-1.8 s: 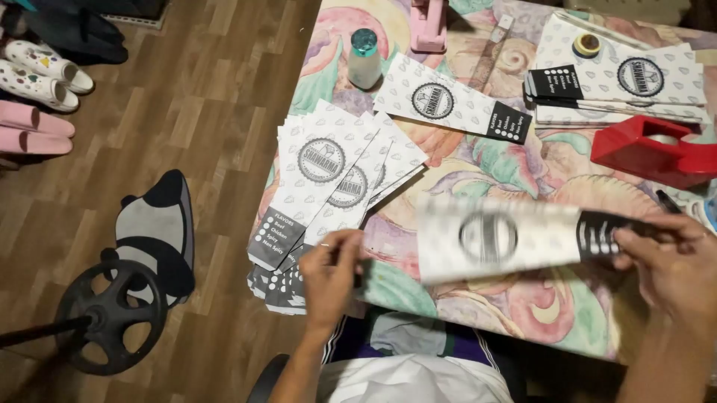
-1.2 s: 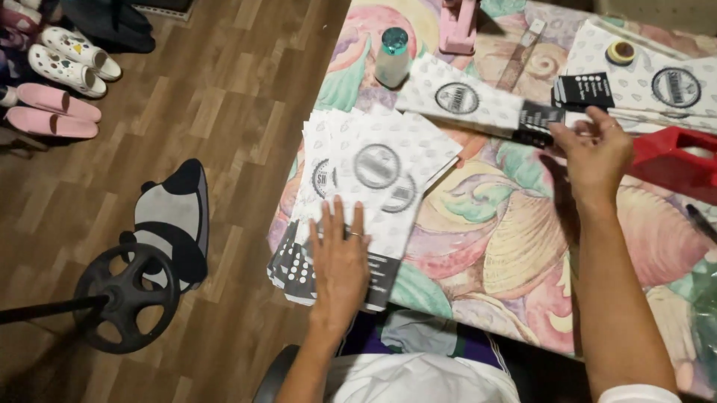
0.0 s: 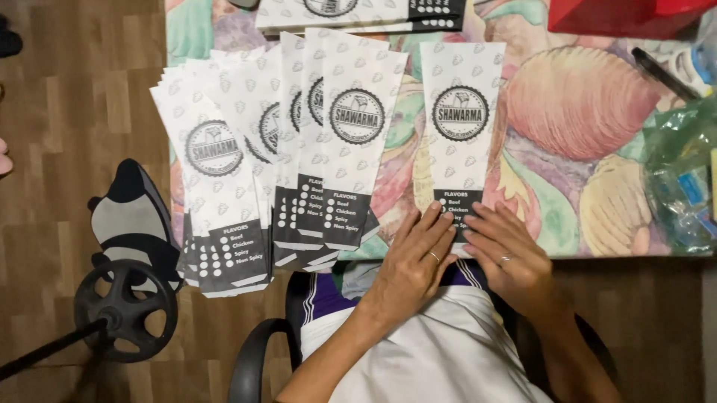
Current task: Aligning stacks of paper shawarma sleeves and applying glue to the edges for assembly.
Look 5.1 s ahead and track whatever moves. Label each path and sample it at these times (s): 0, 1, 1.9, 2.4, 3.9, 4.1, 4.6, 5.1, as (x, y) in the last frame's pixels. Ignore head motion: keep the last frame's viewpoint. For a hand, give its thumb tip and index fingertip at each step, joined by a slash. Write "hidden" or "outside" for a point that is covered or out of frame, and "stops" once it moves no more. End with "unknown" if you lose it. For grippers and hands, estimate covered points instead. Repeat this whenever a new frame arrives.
paper shawarma sleeve: (459, 140) (461, 146) (479, 150) (585, 144) (602, 148) stops
paper shawarma sleeve: (355, 142) (355, 142) (360, 144) (471, 151) (478, 149) (474, 150) (549, 150) (550, 151)
left hand: (463, 253)/(458, 229) (461, 246)/(456, 244) (407, 226)/(386, 190) (505, 262)/(505, 219) (462, 248)/(474, 242) (464, 251)/(481, 225) (525, 249)/(545, 220) (529, 251)/(547, 222)
right hand: (457, 244)/(459, 237) (465, 247)/(472, 247) (474, 251)/(473, 230) (586, 236)/(578, 220) (499, 244)/(492, 244) (544, 242)/(545, 235) (587, 247)/(599, 228) (586, 247)/(600, 229)

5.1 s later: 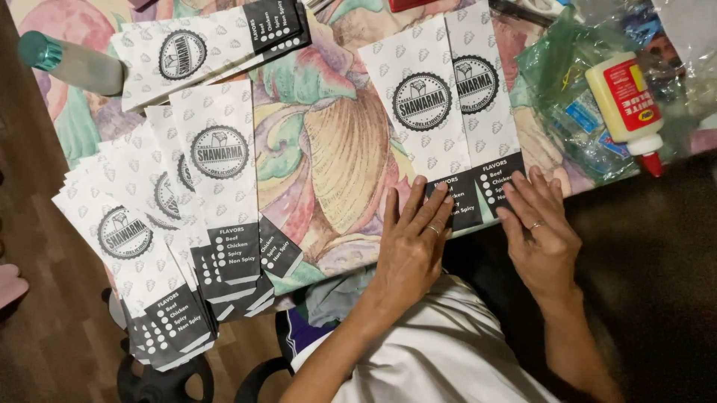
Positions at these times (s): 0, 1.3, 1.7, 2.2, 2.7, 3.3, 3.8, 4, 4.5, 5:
paper shawarma sleeve: (224, 178) (289, 167) (311, 153) (331, 164) (328, 165) (325, 166) (335, 162) (363, 149) (378, 144) (366, 145)
left hand: (449, 230)/(453, 198) (375, 242)/(317, 207) (315, 255)/(311, 235) (350, 278)/(352, 262) (355, 268)/(352, 261) (349, 260)/(348, 251) (358, 263)/(370, 234) (389, 251)/(397, 222) (412, 243)/(415, 217) (319, 242)/(292, 213)
right hand: (501, 209)/(505, 188) (492, 193)/(489, 184) (368, 254)/(360, 250) (376, 267)/(371, 260) (374, 259)/(369, 259) (369, 257)/(364, 253) (446, 229)/(436, 217) (461, 227)/(458, 209) (451, 226)/(453, 202) (474, 222)/(480, 198)

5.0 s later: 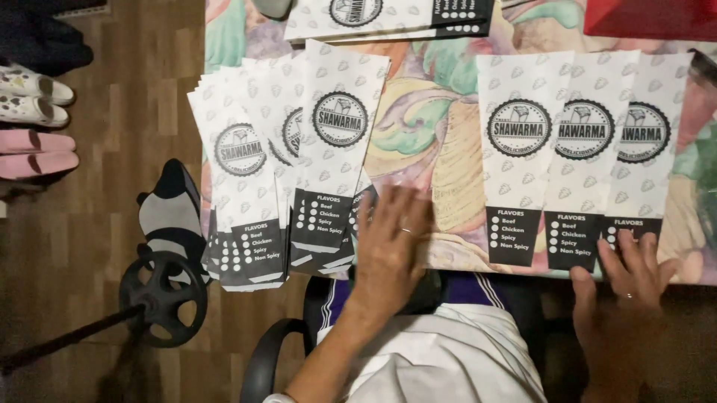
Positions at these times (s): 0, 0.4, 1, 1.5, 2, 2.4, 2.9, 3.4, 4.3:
paper shawarma sleeve: (333, 146) (424, 152) (452, 145) (460, 153) stops
paper shawarma sleeve: hidden (331, 144) (331, 144) (331, 144) (331, 144) (331, 144) (369, 147) (390, 148) (255, 152)
paper shawarma sleeve: hidden hidden hidden hidden hidden hidden (384, 171) (405, 178) (396, 155)
left hand: (422, 230)/(422, 193) (460, 244)/(427, 197) (457, 236)/(464, 204) (459, 270)/(457, 257) (456, 255)/(454, 253) (443, 254)/(455, 251) (404, 242)/(409, 215) (396, 224)/(392, 205) (244, 216)/(222, 206)
right hand: (581, 269)/(601, 248) (497, 258)/(508, 237) (489, 251)/(487, 239) (460, 268)/(464, 254) (465, 259)/(472, 261) (473, 255)/(474, 255) (477, 255)/(470, 245) (477, 257)/(468, 245) (458, 258)/(446, 248)

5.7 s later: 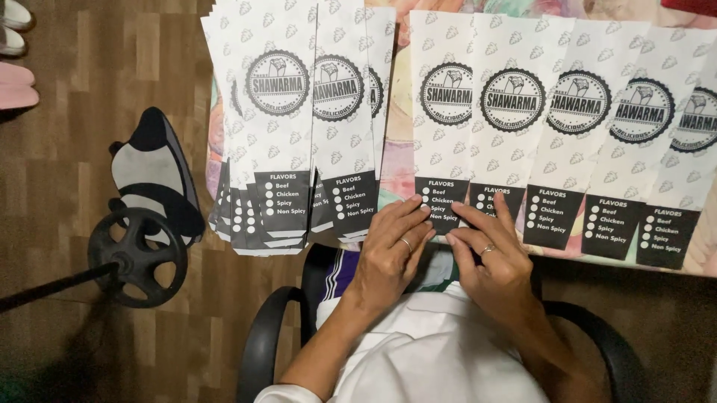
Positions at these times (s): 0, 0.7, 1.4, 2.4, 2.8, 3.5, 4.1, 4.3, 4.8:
paper shawarma sleeve: (342, 118) (342, 118) (296, 106) (398, 119) (395, 121) stops
left hand: (436, 230)/(433, 226) (386, 203)/(379, 191) (320, 170)/(308, 153) (410, 202)/(404, 176) (393, 230)/(392, 215) (380, 236)/(382, 225) (368, 224)/(380, 223) (360, 224)/(373, 216) (325, 147)/(309, 123)
right hand: (446, 231)/(452, 233) (452, 228)/(451, 227) (453, 233)/(451, 226) (460, 237)/(447, 224) (465, 239)/(444, 229) (388, 237)/(392, 231) (400, 223)/(400, 224) stops

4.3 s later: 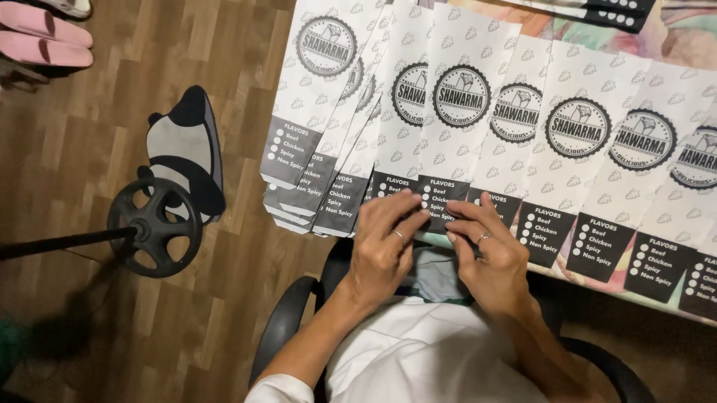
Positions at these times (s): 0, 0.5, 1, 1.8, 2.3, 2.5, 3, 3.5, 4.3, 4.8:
paper shawarma sleeve: (404, 125) (408, 132) (409, 131) (344, 113) (351, 113) (350, 113) (350, 113) (349, 112) (357, 115) (401, 110)
left hand: (412, 220)/(427, 215) (389, 142)/(378, 117) (409, 160)/(398, 127) (413, 162)/(375, 112) (387, 156)/(386, 126) (427, 214)/(429, 206) (421, 223)/(431, 212) (363, 181)/(347, 149) (354, 176)/(338, 150) (437, 192)/(403, 165)

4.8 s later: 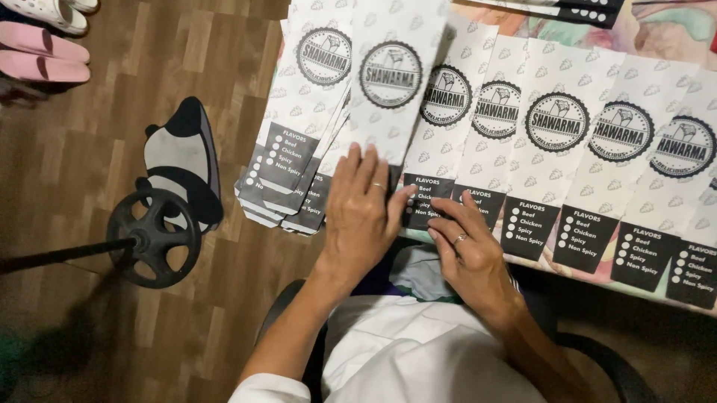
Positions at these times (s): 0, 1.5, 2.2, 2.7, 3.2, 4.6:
paper shawarma sleeve: (381, 110) (394, 116) (398, 116) (408, 118) stops
left hand: (419, 188)/(386, 164) (365, 221)/(368, 215) (363, 212)/(369, 207) (369, 240)/(391, 215) (636, 255)/(663, 247) (670, 291)/(688, 269)
right hand: (428, 227)/(429, 222) (377, 223)/(383, 221) (386, 216)/(388, 219) (509, 215)/(518, 200) outside (714, 336)/outside

